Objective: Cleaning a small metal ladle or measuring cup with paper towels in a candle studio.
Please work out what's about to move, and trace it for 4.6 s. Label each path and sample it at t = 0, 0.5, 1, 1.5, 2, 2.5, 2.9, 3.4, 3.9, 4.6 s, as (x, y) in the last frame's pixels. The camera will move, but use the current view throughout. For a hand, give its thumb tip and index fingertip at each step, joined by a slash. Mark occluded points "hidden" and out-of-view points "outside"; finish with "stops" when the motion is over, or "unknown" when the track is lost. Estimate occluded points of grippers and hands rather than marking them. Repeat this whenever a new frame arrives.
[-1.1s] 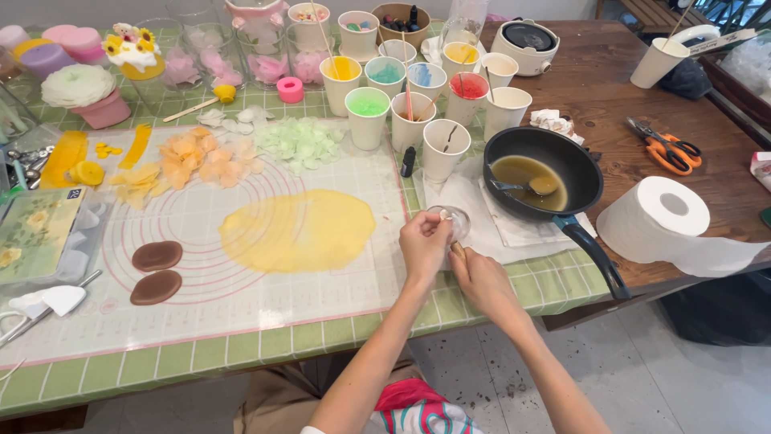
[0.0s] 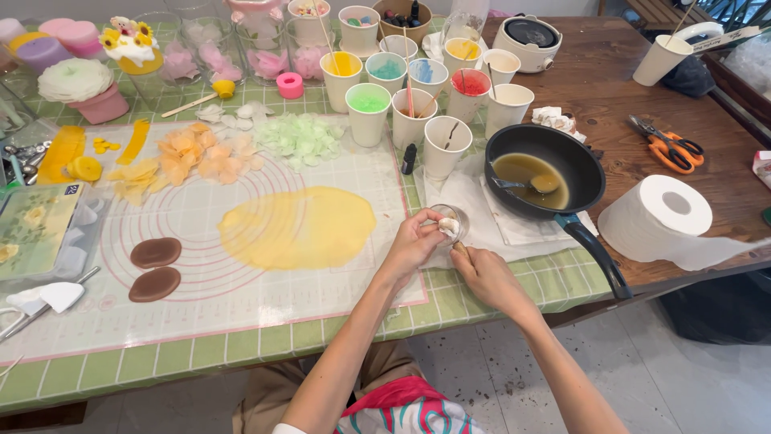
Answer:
crumpled white paper towel wad: (447, 227) (444, 227) (432, 219) (443, 223) (442, 222) (438, 228) (434, 223) (440, 225) (440, 225) (432, 219)
left hand: (446, 231)/(447, 223) (443, 229)/(442, 222) (422, 219)/(423, 210) (433, 229)/(438, 221) (432, 227)/(438, 217) (432, 228)/(427, 224) (428, 222)/(424, 218) (440, 227)/(436, 224) (438, 229)/(436, 223) (428, 220)/(427, 215)

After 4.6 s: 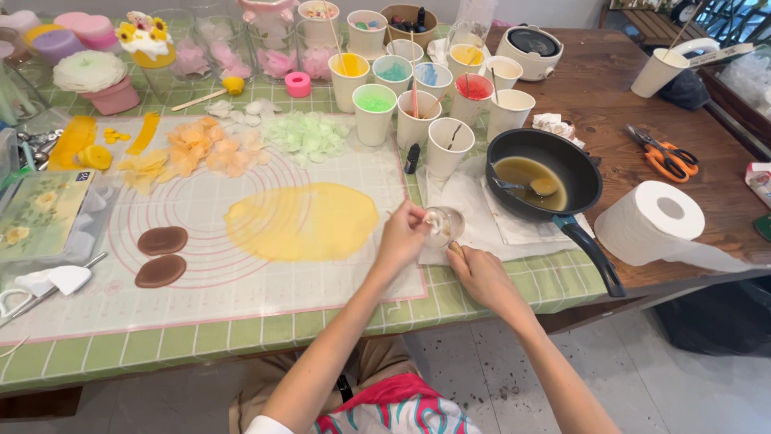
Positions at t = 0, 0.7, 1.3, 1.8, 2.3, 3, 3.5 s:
crumpled white paper towel wad: (432, 222) (443, 235) (444, 239) (438, 240) stops
left hand: (428, 223)/(427, 218) (436, 238)/(446, 229) (441, 239)/(445, 239) (438, 240)/(443, 241) (430, 238)/(437, 241) (440, 239)/(445, 242) (432, 235)/(439, 236)

